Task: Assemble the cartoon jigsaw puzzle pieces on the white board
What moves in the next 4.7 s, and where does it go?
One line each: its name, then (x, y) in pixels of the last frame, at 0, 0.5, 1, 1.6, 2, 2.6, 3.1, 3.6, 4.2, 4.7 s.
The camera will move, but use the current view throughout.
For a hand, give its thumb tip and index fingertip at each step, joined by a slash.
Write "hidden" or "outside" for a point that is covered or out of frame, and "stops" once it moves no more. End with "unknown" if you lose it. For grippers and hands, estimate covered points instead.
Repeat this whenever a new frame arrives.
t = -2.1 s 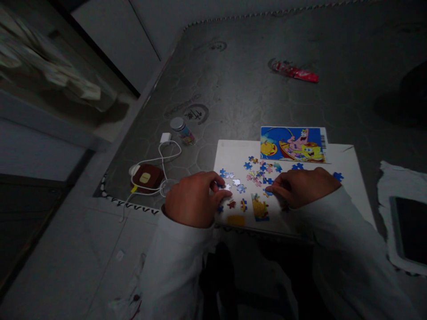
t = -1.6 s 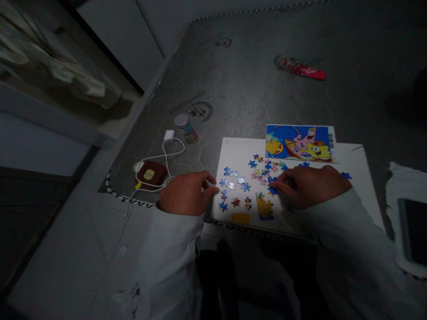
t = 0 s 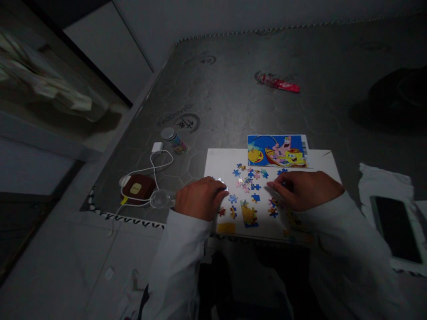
blue puzzle piece: hidden (224, 189) (225, 191) (225, 191) (225, 191) (219, 189) (214, 190) (198, 183) (226, 190) (205, 183)
left hand: (224, 193)/(224, 188) (223, 192)/(224, 188) (222, 194)/(225, 191) (222, 193)/(226, 191) (223, 194)/(227, 190) (220, 195)/(221, 184) (221, 193)/(220, 182) (200, 189)/(197, 179) (221, 195)/(226, 186) (205, 188)/(206, 180)

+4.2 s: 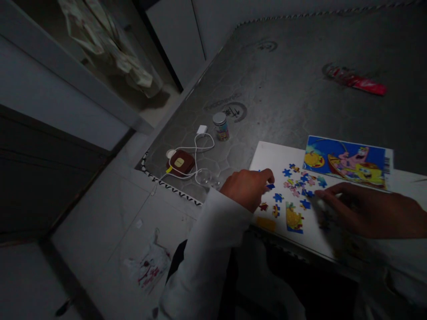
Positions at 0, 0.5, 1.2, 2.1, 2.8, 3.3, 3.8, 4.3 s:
blue puzzle piece: (305, 204) (305, 204) (286, 195) (285, 196) (281, 191) (304, 203) (304, 203) hidden
blue puzzle piece: (270, 187) (251, 174) (253, 185) (253, 185) (253, 185) (253, 185) hidden hidden
blue puzzle piece: (250, 207) (250, 207) (250, 207) (250, 207) (250, 207) (255, 201) (260, 195) (294, 203)
left hand: (266, 189)/(271, 182) (252, 179)/(252, 171) (242, 193)/(241, 190) (244, 191)/(241, 190) (245, 192)/(242, 189) (243, 210)/(237, 200) (258, 193)/(258, 192) (287, 198)/(290, 200)
right hand: (324, 192)/(326, 198) (322, 191)/(327, 197) (292, 195)/(290, 192) (292, 195)/(291, 193) (288, 194)/(280, 189) (321, 191)/(318, 188) (306, 203)/(310, 201) (299, 202)/(295, 203)

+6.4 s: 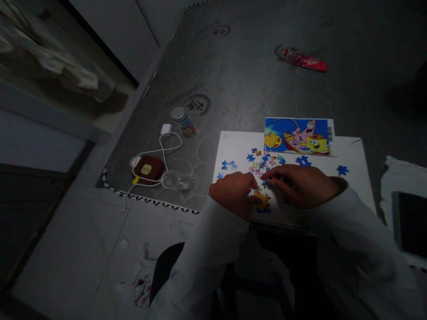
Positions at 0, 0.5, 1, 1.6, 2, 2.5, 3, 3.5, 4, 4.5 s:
blue puzzle piece: (266, 182) (265, 189) (264, 191) (263, 191) (262, 190) (281, 187) stops
left hand: (258, 200)/(253, 189) (259, 200)/(252, 188) (258, 199)/(251, 188) (258, 200)/(251, 189) (255, 199)/(253, 191) (251, 197)/(253, 192) (230, 189)/(230, 182) (229, 209)/(231, 203) (291, 219)/(287, 221) (239, 198)/(242, 190)
right hand: (270, 181)/(262, 180) (271, 185)/(267, 186) (270, 186)/(267, 188) (269, 195)/(266, 188) (266, 194)/(265, 186) (281, 185)/(287, 188) (291, 180)/(298, 183) (300, 189)/(309, 189) (298, 180)/(311, 189) unknown

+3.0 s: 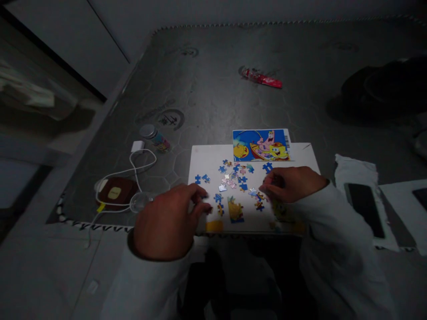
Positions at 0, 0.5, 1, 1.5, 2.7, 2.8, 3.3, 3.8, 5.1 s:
yellow and blue puzzle piece: (220, 209) (220, 209) (220, 209) (220, 208) (258, 204) (251, 200) (242, 204) (245, 206) hidden
left hand: (204, 204)/(204, 197) (205, 225)/(208, 218) (265, 225)/(263, 227) (215, 211)/(218, 203) (249, 207)/(255, 204) (245, 203)/(251, 198) (237, 211)/(234, 206) (239, 212)/(235, 208) (270, 223)/(267, 223)
right hand: (262, 186)/(269, 188) (271, 194)/(278, 192) (268, 185)/(280, 192) unknown

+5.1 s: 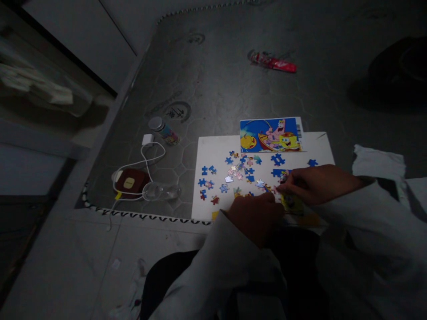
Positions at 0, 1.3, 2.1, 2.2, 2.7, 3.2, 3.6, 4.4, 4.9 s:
left hand: (276, 215)/(274, 215) (243, 201)/(236, 193) (244, 201)/(237, 190) (244, 201)/(237, 190) (238, 209)/(237, 183) (240, 216)/(236, 189) (242, 217)/(236, 191) (240, 213)/(234, 190) (240, 213)/(234, 191)
right hand: (281, 186)/(291, 191) (251, 187)/(254, 192) (247, 188)/(252, 190) (248, 187)/(253, 189) (271, 179)/(279, 181) (271, 182)/(279, 184) (265, 183)/(273, 184) (260, 195)/(258, 192) (258, 197)/(256, 192)

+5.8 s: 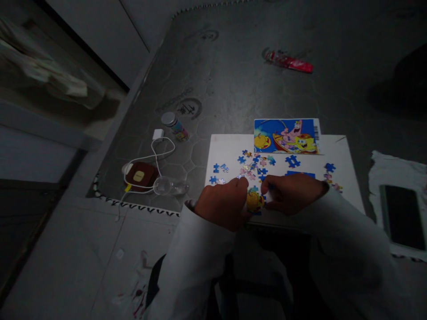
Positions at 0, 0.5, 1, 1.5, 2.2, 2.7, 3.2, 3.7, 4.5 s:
left hand: (248, 213)/(243, 190) (248, 213)/(243, 190) (249, 211)/(243, 191) (251, 211)/(246, 192) (250, 215)/(246, 191) (246, 218)/(241, 188) (238, 214)/(235, 188) (248, 220)/(243, 188) (251, 216)/(245, 193)

